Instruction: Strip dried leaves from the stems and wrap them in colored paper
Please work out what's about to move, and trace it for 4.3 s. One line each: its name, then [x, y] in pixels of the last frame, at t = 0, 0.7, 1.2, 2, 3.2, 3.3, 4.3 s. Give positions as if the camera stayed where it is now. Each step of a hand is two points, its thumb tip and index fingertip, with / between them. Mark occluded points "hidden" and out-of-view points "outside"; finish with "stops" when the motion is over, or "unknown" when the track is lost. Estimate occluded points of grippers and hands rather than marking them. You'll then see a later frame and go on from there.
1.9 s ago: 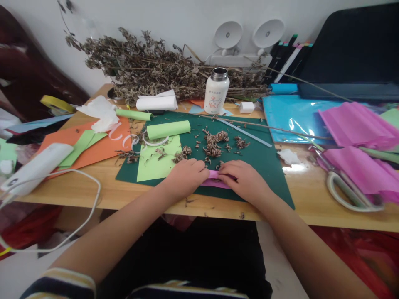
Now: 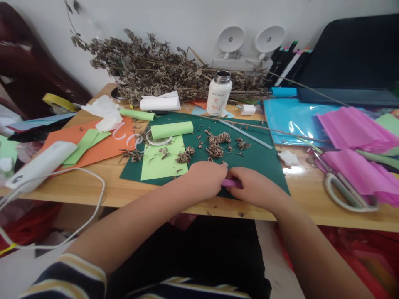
small pink paper sheet: [228, 183] [197, 141] [182, 135] [176, 135] [206, 152] stops
left hand: [218, 182]/[219, 180] [204, 129]/[203, 143] [183, 126]/[188, 135] unknown
right hand: [232, 185]/[229, 184] [214, 131]/[209, 114] [191, 151]/[181, 142] [193, 151]/[184, 142] [218, 156]/[212, 148] stops

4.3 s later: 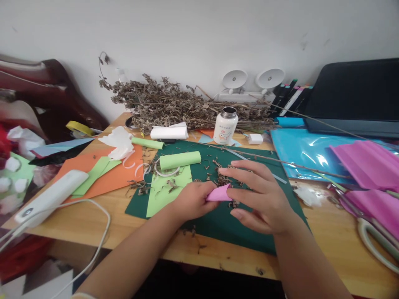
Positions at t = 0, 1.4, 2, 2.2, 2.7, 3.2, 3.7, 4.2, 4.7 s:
small pink paper sheet: [218, 194] [216, 196] [216, 191] [211, 198] [211, 197] [211, 192] [210, 192] [209, 190] [211, 194]
left hand: [218, 201]/[218, 199] [223, 205]/[212, 204] [220, 203]/[217, 206] [222, 198]/[216, 202] [220, 186]/[218, 193] [216, 181]/[217, 183] [213, 183]/[214, 177] [211, 186]/[212, 172] [215, 193]/[216, 174]
right hand: [232, 209]/[226, 198] [214, 205]/[213, 191] [212, 193]/[220, 194] [215, 188]/[216, 191] [222, 184]/[224, 192] [220, 181]/[224, 191] [220, 181]/[224, 190] [221, 180]/[217, 172] [220, 186]/[210, 174]

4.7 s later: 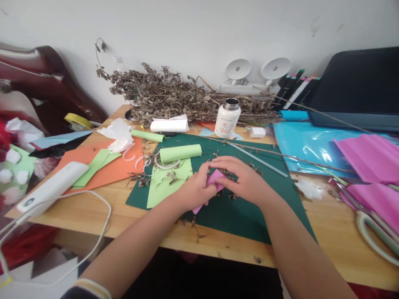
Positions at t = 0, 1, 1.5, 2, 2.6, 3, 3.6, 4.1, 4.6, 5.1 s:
small pink paper sheet: [211, 186] [209, 195] [193, 160] [186, 157] [192, 150] [197, 153] [194, 153] [191, 152] [193, 153] [184, 150]
left hand: [215, 185]/[217, 167] [204, 196]/[211, 193] [198, 159]/[196, 157] [191, 155]/[187, 153] [197, 147]/[190, 145] [200, 150]/[197, 150] [199, 151]/[196, 149] [196, 150]/[194, 148] [197, 150]/[195, 149] [189, 147]/[188, 146]
right hand: [220, 178]/[210, 166] [219, 186]/[216, 185] [200, 191]/[197, 184] [198, 190]/[191, 171] [201, 181]/[194, 168] [210, 169]/[208, 168] [208, 172]/[210, 165] [209, 173]/[205, 169] [209, 175]/[205, 175] [215, 175]/[214, 176]

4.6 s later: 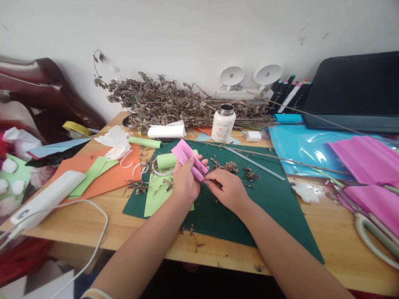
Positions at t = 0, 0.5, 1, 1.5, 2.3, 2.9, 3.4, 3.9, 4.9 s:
small pink paper sheet: [190, 159] [181, 157] [189, 159] [204, 165] [212, 188] [218, 176] [214, 168] [203, 159] [209, 155]
bunch of crumbled dried leaves: hidden hidden hidden [209, 181] [209, 180] [217, 172] [219, 199] stops
left hand: [194, 157]/[192, 155] [185, 154]/[185, 152] [194, 157]/[193, 155] [200, 155]/[208, 160] [207, 168]/[205, 156] [208, 163]/[211, 169] [202, 160]/[204, 167] [189, 152]/[190, 157] [190, 152]/[193, 157]
right hand: [207, 182]/[203, 181] [213, 181]/[212, 182] [205, 186]/[207, 177] [204, 190]/[204, 161] [207, 188]/[204, 163] [215, 176]/[208, 160] [213, 182]/[209, 178] [211, 185]/[208, 180] [223, 165]/[222, 165]

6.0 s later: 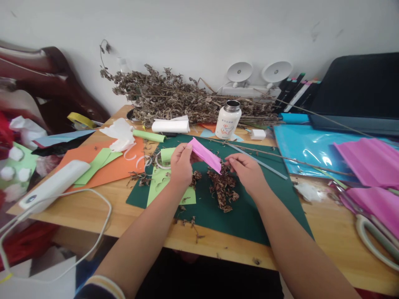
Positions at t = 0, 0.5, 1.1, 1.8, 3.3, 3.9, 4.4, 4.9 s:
small pink paper sheet: [205, 155] [216, 167] [251, 146] [253, 152] [251, 153] [252, 154] [227, 159] [227, 162]
bunch of crumbled dried leaves: [223, 189] [223, 189] [226, 190] [229, 191] [226, 181] [225, 182] [217, 190] [215, 188]
left hand: [191, 145]/[194, 150] [200, 150]/[201, 156] [232, 203]/[232, 170] [221, 194]/[228, 190] [216, 171]/[224, 166] [214, 177]/[227, 172] [223, 176]/[223, 175] [223, 170]/[219, 156]
right hand: [230, 159]/[225, 161] [226, 166]/[220, 150] [250, 149]/[249, 145] [253, 149]/[254, 147] [251, 150]/[253, 145] [250, 153]/[255, 148] [234, 164]/[229, 154] [229, 162]/[225, 156]

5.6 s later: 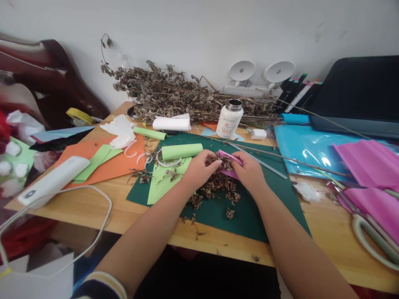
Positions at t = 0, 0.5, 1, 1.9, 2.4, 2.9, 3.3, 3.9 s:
left hand: [219, 162]/[215, 159] [217, 166]/[217, 160] [221, 164]/[216, 166] [219, 160]/[214, 166] [218, 160]/[215, 168] [212, 157]/[213, 159] stops
right hand: [232, 161]/[228, 160] [226, 162]/[223, 154] [228, 161]/[227, 165] [244, 153]/[240, 155] [232, 167]/[233, 161] [242, 158]/[235, 154] [220, 162]/[221, 158] [238, 159]/[233, 155]

